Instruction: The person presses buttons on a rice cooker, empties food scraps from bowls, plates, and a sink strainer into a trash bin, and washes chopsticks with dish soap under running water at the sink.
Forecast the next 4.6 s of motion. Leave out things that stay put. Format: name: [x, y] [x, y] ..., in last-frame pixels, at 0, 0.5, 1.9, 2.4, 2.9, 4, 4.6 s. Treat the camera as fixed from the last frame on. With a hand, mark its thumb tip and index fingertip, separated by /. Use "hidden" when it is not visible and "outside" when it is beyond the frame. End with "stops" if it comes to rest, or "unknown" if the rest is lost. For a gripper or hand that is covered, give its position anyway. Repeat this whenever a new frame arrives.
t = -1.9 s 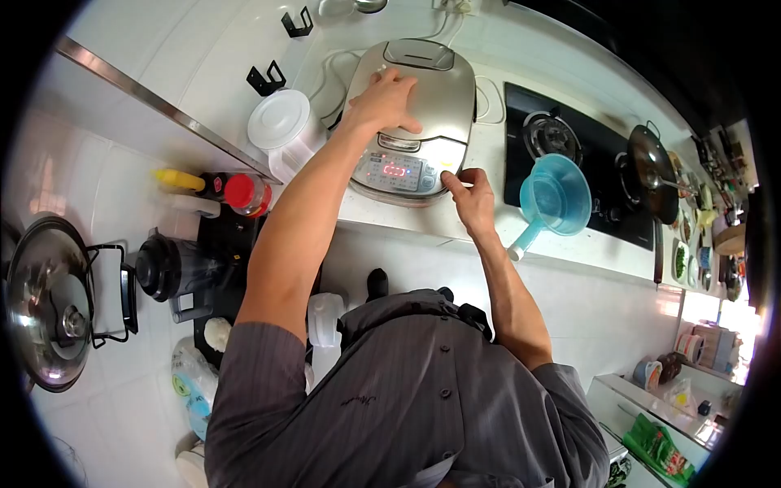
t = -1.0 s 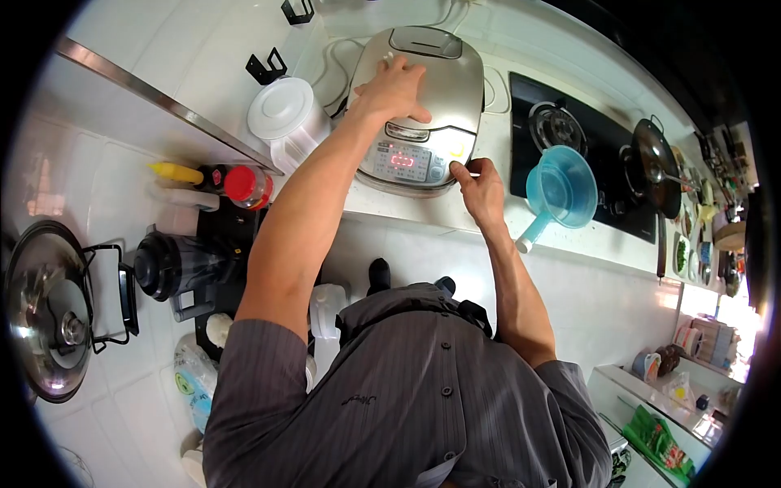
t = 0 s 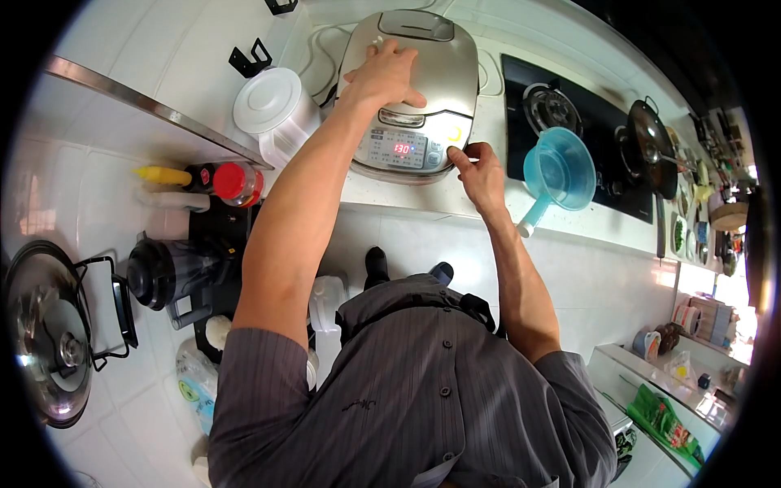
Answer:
blue plastic water ladle: [559, 172] [559, 172] [559, 172] [559, 172] [562, 170] [591, 279] [618, 350]
left hand: [417, 103]/[414, 54] [418, 101]/[415, 53] [416, 103]/[412, 59] [416, 102]/[414, 55] [417, 103]/[413, 58] [537, 297]/[537, 286] [587, 334]/[589, 327]
right hand: [452, 150]/[468, 153] [457, 140]/[470, 143] [455, 134]/[473, 141] [522, 189]/[541, 185] [535, 198]/[526, 200] [570, 345]/[567, 333] [598, 375]/[596, 370]

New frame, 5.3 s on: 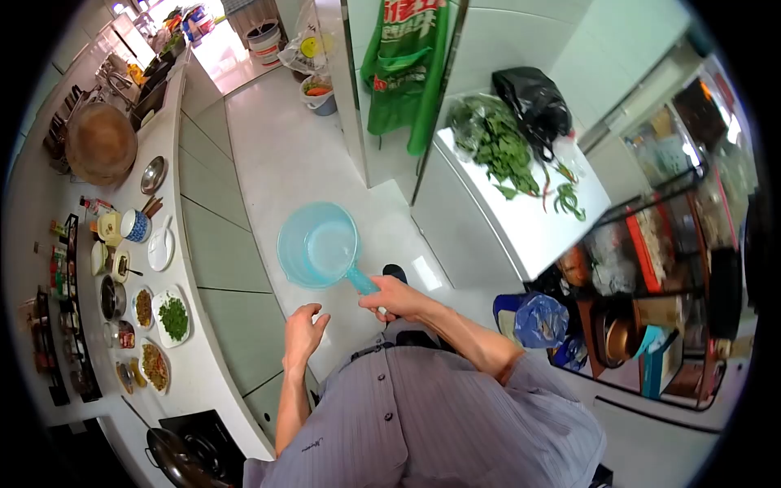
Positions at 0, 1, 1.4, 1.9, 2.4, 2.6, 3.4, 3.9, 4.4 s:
blue plastic water ladle: [320, 246] [241, 92] [235, 68] [188, 65] [167, 68] [162, 70] [149, 103] [153, 80] [208, 22]
left hand: [327, 320]/[319, 309] [238, 126]/[236, 125] [226, 106]/[224, 107] [201, 86]/[200, 90] [180, 80]/[180, 83] [172, 77]/[172, 80] [164, 84]/[165, 87] [172, 71]/[172, 74] [181, 65]/[181, 66]
right hand: [366, 304]/[372, 303] [253, 91]/[255, 96] [234, 70]/[238, 71] [195, 54]/[199, 54] [173, 56]/[176, 56] [165, 62]/[169, 62] [164, 72]/[158, 73] [172, 57]/[167, 54] [200, 25]/[202, 26]

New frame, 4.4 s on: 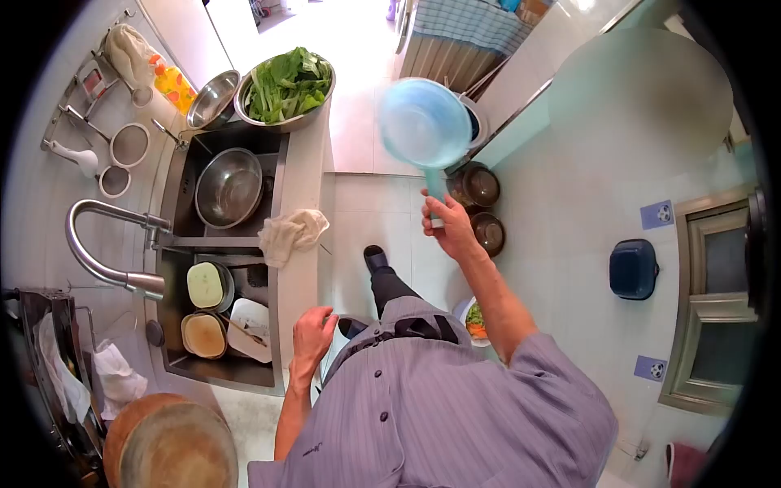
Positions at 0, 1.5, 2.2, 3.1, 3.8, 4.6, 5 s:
blue plastic water ladle: [425, 126] [458, 121] stops
off-white dishcloth: [292, 234] [292, 234] [273, 260] [281, 243] stops
pale yellow bowl nested in a steel bowl: [209, 285] [209, 285] [209, 285] [209, 285] [207, 292] [226, 289] [239, 305]
left hand: [335, 317]/[330, 309] [381, 214]/[372, 217] [371, 314]/[364, 314] [314, 355]/[305, 355] [289, 358]/[283, 358] [247, 326]/[242, 329] [246, 307]/[245, 307]
right hand: [429, 201]/[426, 197] [384, 199]/[381, 197] [286, 262]/[273, 256] [233, 279]/[228, 270] [206, 275]/[214, 269] [239, 274]/[241, 273] [245, 284]/[237, 273]

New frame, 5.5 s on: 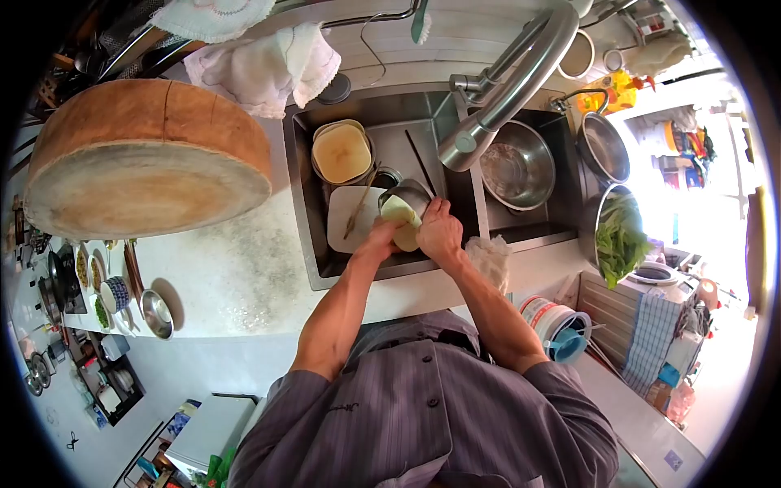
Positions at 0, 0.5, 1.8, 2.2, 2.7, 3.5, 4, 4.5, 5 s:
pale yellow bowl nested in a steel bowl: [404, 216] [415, 217] [457, 206] [533, 170] [511, 166] [499, 174] stops
stack of pale yellow square bowls: [342, 152] [342, 152] [342, 152] [342, 152] [342, 152] [340, 153] [343, 157] [367, 156] [364, 159]
left hand: [403, 218]/[405, 215] [412, 219]/[414, 215] [440, 201]/[402, 172] [480, 214]/[455, 176] [400, 257]/[389, 240] [366, 255]/[360, 251] stops
right hand: [426, 221]/[438, 201] [436, 219]/[448, 206] [468, 214]/[467, 193] [525, 187]/[525, 181] [516, 183]/[516, 178] [353, 141]/[361, 127] [354, 147]/[351, 138] [389, 142]/[390, 130] [387, 139]/[381, 127]

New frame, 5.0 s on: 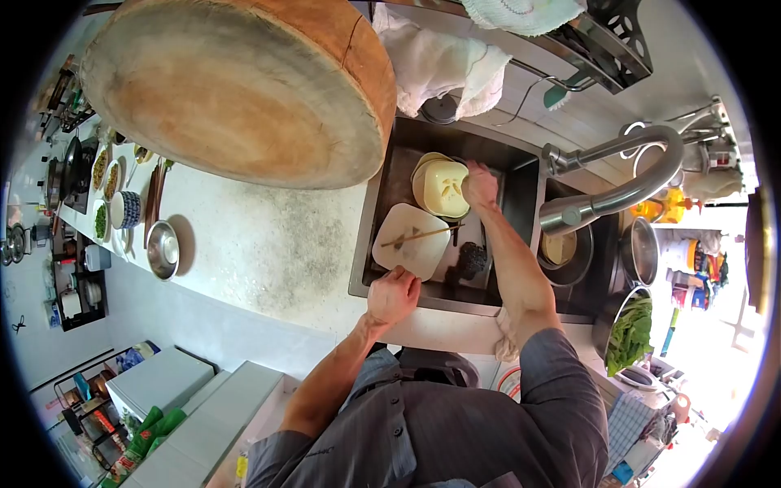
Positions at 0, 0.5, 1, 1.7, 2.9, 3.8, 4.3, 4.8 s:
stack of pale yellow square bowls: [442, 187] [442, 187] [436, 194] [464, 198] [570, 244] stops
white square plate with fish print: [411, 242] [411, 242] [411, 242] [411, 242] [411, 242] [411, 241] [441, 241] [527, 261]
right hand: [469, 177]/[466, 163] [470, 179]/[466, 165] [460, 191]/[457, 174] [491, 199]/[495, 185] [577, 260]/[580, 258] [436, 240]/[435, 239] [465, 230]/[468, 227] [558, 273]/[552, 271]

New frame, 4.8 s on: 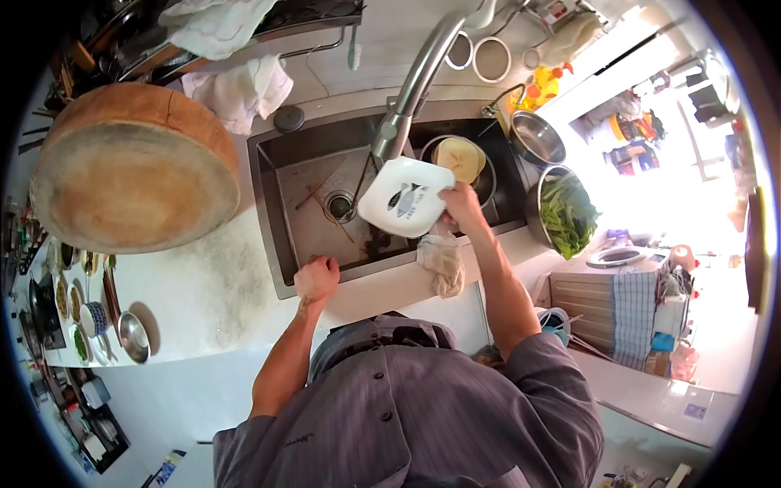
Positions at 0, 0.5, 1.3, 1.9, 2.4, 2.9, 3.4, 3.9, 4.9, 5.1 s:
white square plate with fish print: [406, 196] [504, 188] [478, 192] stops
bunch of wooden chopsticks: [330, 207] [330, 207] [330, 207] [330, 207] [303, 136] [270, 138] [260, 144] [303, 233] [330, 248] [343, 245]
left hand: [332, 259]/[327, 263] [333, 259]/[326, 265] [330, 258]/[324, 266] [329, 256]/[324, 264] [329, 256]/[323, 264] [329, 256]/[322, 265] [330, 256]/[323, 263] [299, 229]/[320, 235] [308, 220]/[315, 218] [316, 220]/[326, 213]
right hand: [442, 191]/[439, 194] [523, 178]/[526, 180] [468, 158]/[477, 155] [373, 190]/[379, 187] [358, 176]/[367, 174] [332, 186]/[338, 180] [328, 191]/[327, 182] [338, 263]/[326, 251] [349, 225]/[347, 221] [316, 220]/[313, 219]

